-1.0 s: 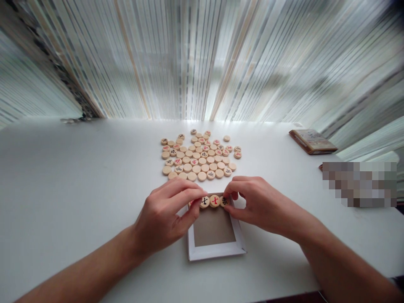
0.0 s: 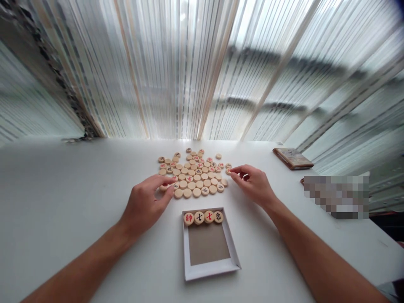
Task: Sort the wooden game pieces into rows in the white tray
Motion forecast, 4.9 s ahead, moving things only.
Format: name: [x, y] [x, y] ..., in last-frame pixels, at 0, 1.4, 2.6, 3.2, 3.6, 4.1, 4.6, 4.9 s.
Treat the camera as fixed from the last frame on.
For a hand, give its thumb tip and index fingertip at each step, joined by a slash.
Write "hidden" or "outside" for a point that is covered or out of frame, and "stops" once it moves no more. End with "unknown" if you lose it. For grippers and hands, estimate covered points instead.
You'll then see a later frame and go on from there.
wooden disc with black elephant character: [189, 151] [189, 151] [189, 151] [190, 150] [195, 177] [196, 205] [201, 209] [199, 207]
left hand: [173, 186]/[176, 183] [165, 185]/[170, 188] [169, 185]/[174, 183] [169, 184]/[174, 182] [181, 190]/[183, 186] [199, 208]/[200, 203] [201, 211]/[205, 205] [201, 209]/[205, 203]
right hand: [231, 173]/[229, 173] [225, 184]/[219, 185] [193, 154]/[194, 149] [182, 147]/[184, 142] [192, 176]/[194, 172] [197, 211]/[198, 202] [197, 215]/[201, 207] [200, 210]/[202, 209]

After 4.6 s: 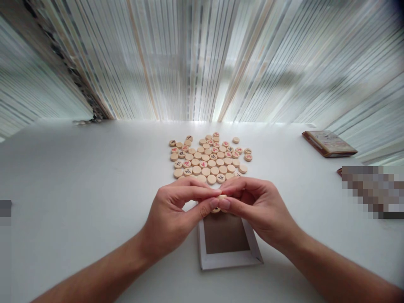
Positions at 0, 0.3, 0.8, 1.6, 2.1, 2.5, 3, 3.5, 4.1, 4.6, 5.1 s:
wooden disc with black elephant character: [222, 199] [220, 197] [218, 192] [223, 198] [227, 201] [221, 197] [226, 202] [224, 200] [220, 199] [220, 196] [220, 196]
left hand: [220, 201]/[226, 195] [221, 199]/[226, 193] [222, 195]/[221, 182] [220, 205]/[230, 190] [218, 211]/[239, 196] [219, 204]/[230, 186] [218, 209]/[237, 191] [226, 208]/[237, 192] [219, 198]/[227, 186] [220, 205]/[224, 186] [218, 205]/[219, 192]
right hand: [217, 206]/[220, 196] [220, 201]/[221, 199] [221, 193]/[214, 180] [216, 222]/[221, 199] [218, 215]/[227, 204] [222, 200]/[220, 196] [219, 223]/[231, 201] [219, 211]/[227, 207] [214, 219]/[219, 198] [220, 210]/[220, 189] [219, 211]/[220, 189]

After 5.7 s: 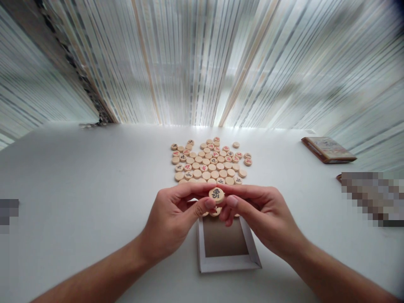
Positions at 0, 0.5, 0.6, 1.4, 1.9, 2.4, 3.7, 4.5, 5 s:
wooden disc with black elephant character: [217, 195] [218, 199] [220, 201] [224, 211] [221, 204] [228, 209] [222, 204] stops
left hand: [220, 204]/[221, 187] [221, 203]/[222, 196] [221, 205]/[222, 191] [226, 220]/[233, 201] [224, 214]/[227, 196] [225, 217]/[238, 203] [224, 208]/[225, 197] [215, 203]/[218, 196] [225, 213]/[214, 196]
right hand: [222, 199]/[215, 187] [218, 209]/[219, 202] [219, 203]/[219, 206] [218, 210]/[228, 215] [218, 218]/[221, 206] [213, 225]/[226, 217] [225, 195]/[223, 215] [218, 213]/[214, 199] [220, 211]/[212, 200]

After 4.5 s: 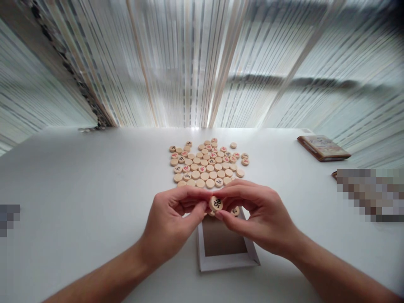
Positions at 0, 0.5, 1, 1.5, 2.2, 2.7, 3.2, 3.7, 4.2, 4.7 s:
wooden disc with black elephant character: [216, 203] [217, 205] [244, 183] [240, 206] [236, 208] stops
left hand: [213, 203]/[215, 197] [222, 212]/[212, 196] [200, 187]/[204, 189] [202, 188]/[205, 190] [204, 190]/[206, 192] [203, 189]/[206, 192] [202, 189]/[206, 191] [188, 175]/[190, 176] stops
right hand: [216, 212]/[211, 199] [218, 211]/[209, 200] [243, 191]/[240, 181] [243, 210]/[236, 205] [238, 213]/[233, 206] [238, 213]/[235, 209] [239, 212]/[237, 207] [247, 182]/[251, 189] stops

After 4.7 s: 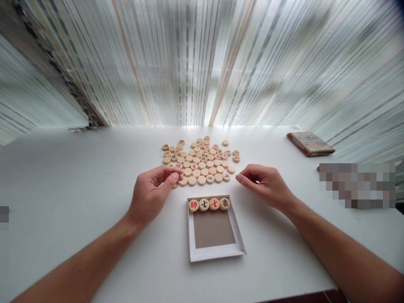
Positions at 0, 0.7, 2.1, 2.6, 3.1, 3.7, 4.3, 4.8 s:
wooden disc with red minister character: [216, 146] [216, 146] [216, 146] [216, 146] [216, 149] [215, 150] [202, 193] [205, 194]
left hand: [180, 173]/[182, 175] [177, 170]/[179, 170] [164, 165]/[169, 165] [175, 167]/[178, 167] [174, 168]/[178, 168] [182, 174]/[184, 170] [209, 195]/[209, 193] [208, 196]/[209, 193]
right hand: [237, 176]/[242, 184] [238, 174]/[244, 184] [214, 133]/[216, 140] [223, 142]/[220, 143] [217, 148]/[214, 148] [212, 150]/[213, 152] [206, 196]/[205, 191] [205, 204]/[206, 192]

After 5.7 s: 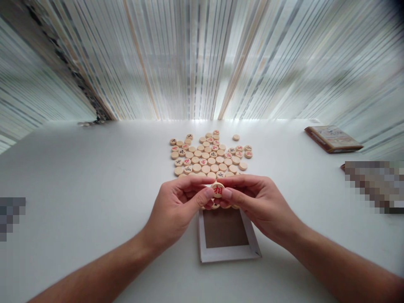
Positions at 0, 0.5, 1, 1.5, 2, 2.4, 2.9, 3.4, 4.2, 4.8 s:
wooden disc with red minister character: [218, 190] [220, 191] [220, 199] [220, 194] [222, 200] [221, 196] [226, 199] [227, 200] [218, 193] [219, 196]
left hand: [221, 190]/[219, 184] [226, 201]/[224, 185] [224, 209]/[228, 195] [228, 205]/[229, 185] [226, 213]/[235, 197] [228, 209]/[227, 191] [226, 209]/[230, 192] [227, 218]/[231, 201] [220, 203]/[217, 191] [212, 199]/[219, 193]
right hand: [221, 194]/[215, 180] [218, 206]/[216, 185] [218, 202]/[220, 199] [217, 209]/[214, 191] [217, 208]/[223, 201] [220, 195]/[215, 196] [219, 223]/[224, 198] [219, 219]/[227, 204] [220, 200]/[214, 187] [218, 213]/[217, 188]

